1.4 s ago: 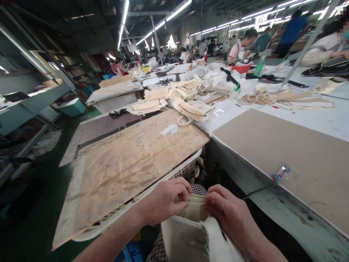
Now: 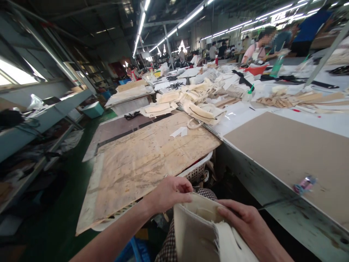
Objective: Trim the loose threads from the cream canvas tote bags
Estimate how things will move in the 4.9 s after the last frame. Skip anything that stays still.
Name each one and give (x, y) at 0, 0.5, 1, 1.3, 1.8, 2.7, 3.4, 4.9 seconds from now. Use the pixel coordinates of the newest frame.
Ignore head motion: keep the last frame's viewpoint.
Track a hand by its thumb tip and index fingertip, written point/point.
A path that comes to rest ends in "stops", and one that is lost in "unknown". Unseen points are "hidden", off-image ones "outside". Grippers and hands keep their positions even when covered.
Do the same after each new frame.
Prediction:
cream canvas tote bag: (206, 231) (205, 233) (205, 231) (201, 227) (202, 230) (206, 241) (208, 240) (208, 243)
left hand: (195, 202)/(193, 197) (192, 205)/(196, 201) (198, 204)/(192, 199) (197, 199)/(196, 197) (195, 199)/(198, 200) (197, 201)/(200, 207) (198, 201)/(201, 207) (206, 203)/(212, 209)
right hand: (218, 208)/(212, 204) (221, 215)/(208, 210) (207, 204)/(208, 214) (207, 205)/(206, 212) (211, 210)/(204, 204) (219, 201)/(215, 208) (218, 208)/(214, 209) (220, 212)/(218, 221)

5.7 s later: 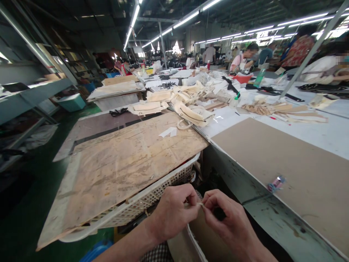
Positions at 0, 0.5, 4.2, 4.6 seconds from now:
cream canvas tote bag: (193, 115) (193, 115) (193, 233) outside
right hand: (207, 208)/(209, 215) (201, 209)/(200, 219) (208, 197)/(204, 199) (188, 235)/(184, 217)

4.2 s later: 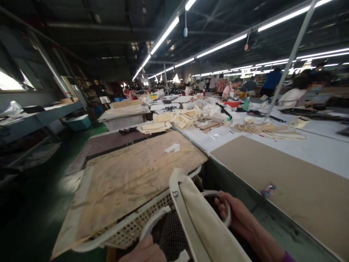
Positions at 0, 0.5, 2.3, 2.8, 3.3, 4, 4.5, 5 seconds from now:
cream canvas tote bag: (201, 222) outside hidden (197, 228) (206, 226) (213, 220) (216, 221) (217, 221)
right hand: (211, 194)/(207, 198) (197, 227)/(192, 215) unknown

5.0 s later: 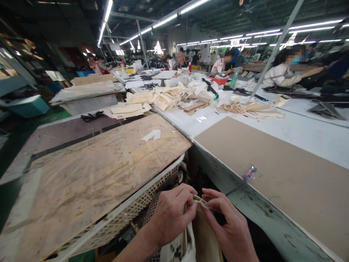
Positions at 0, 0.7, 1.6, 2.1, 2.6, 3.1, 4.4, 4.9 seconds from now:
cream canvas tote bag: (196, 237) (196, 235) (199, 234) (197, 237) (194, 251) outside (188, 250) (187, 249)
left hand: (193, 202)/(191, 211) (195, 201)/(193, 207) (196, 199)/(194, 208) (198, 227)/(194, 192) outside/(169, 256) outside (169, 235)/(174, 238) (178, 224)/(180, 224)
right hand: (206, 209)/(205, 212) (206, 207)/(205, 206) (205, 206)/(201, 204) (206, 202)/(199, 195) (204, 197)/(198, 194) (196, 212)/(190, 206) (205, 201)/(201, 197) (204, 204)/(197, 202)

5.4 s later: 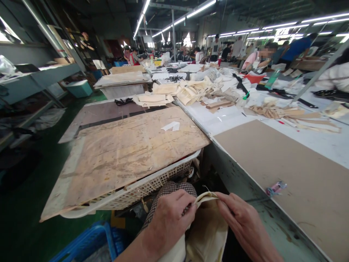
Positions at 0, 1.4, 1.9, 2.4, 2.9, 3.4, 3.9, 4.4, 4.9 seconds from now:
cream canvas tote bag: (197, 233) (204, 226) (203, 223) (204, 226) (201, 228) (197, 229) (182, 213) (175, 205) (171, 208)
left hand: (194, 204)/(198, 208) (206, 201)/(212, 197) (206, 198)/(206, 203) (207, 200)/(204, 207) (205, 204)/(203, 210) (195, 208)/(195, 208) (185, 185)/(181, 197) (181, 183)/(176, 186) (174, 188)/(173, 192)
right hand: (218, 203)/(209, 198) (219, 199)/(207, 194) (216, 195)/(206, 194) (214, 202)/(206, 194) (211, 200)/(206, 202) (206, 191)/(205, 199) (198, 177)/(198, 186) (189, 173)/(189, 180) (188, 176)/(187, 180)

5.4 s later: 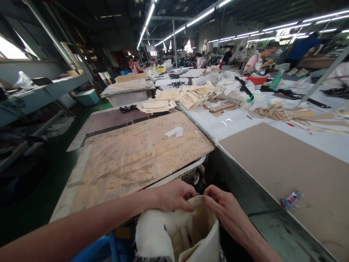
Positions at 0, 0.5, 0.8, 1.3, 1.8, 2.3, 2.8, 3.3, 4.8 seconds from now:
cream canvas tote bag: (181, 233) (186, 243) (195, 244) (196, 247) (197, 248) (197, 249) (193, 257) outside (195, 243)
left hand: (194, 213)/(195, 209) (194, 205)/(194, 209) (194, 208)/(196, 215) (193, 207)/(196, 212) (192, 212)/(197, 216) (192, 211)/(197, 219) (200, 213)/(196, 222) (172, 226)/(172, 229) (190, 202)/(193, 198)
right hand: (205, 198)/(207, 208) (204, 200)/(209, 210) (207, 203)/(212, 215) (206, 211)/(209, 222) (207, 209)/(210, 221) (204, 207)/(202, 219) (204, 209)/(203, 227) (174, 219)/(167, 223) unknown

